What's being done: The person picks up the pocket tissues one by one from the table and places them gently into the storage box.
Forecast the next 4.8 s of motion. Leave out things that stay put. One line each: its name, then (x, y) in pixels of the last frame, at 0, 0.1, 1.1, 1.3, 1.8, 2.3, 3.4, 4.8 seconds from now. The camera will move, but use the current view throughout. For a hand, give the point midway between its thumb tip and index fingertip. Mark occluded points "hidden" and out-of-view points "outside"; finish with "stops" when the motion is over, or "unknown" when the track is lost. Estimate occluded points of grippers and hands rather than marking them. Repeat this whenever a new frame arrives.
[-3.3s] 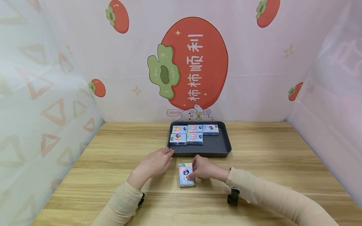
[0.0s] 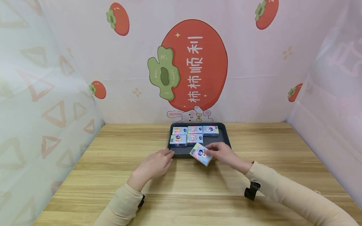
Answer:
blue cartoon pocket tissue pack: (201, 154) (203, 153) (213, 141) (214, 141) (213, 140) stops
right hand: (202, 151) (204, 149) (213, 137) stops

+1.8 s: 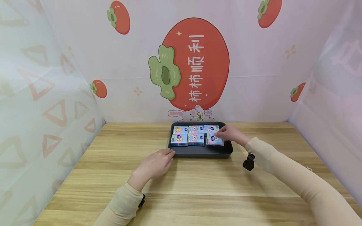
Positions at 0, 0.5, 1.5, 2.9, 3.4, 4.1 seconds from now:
right hand: (214, 135) (213, 136) (215, 135) (215, 136) (217, 135) (223, 131)

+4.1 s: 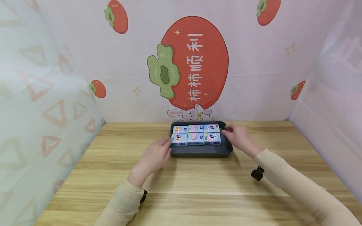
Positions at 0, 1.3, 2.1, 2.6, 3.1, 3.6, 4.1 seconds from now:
left hand: (169, 145) (179, 138) stops

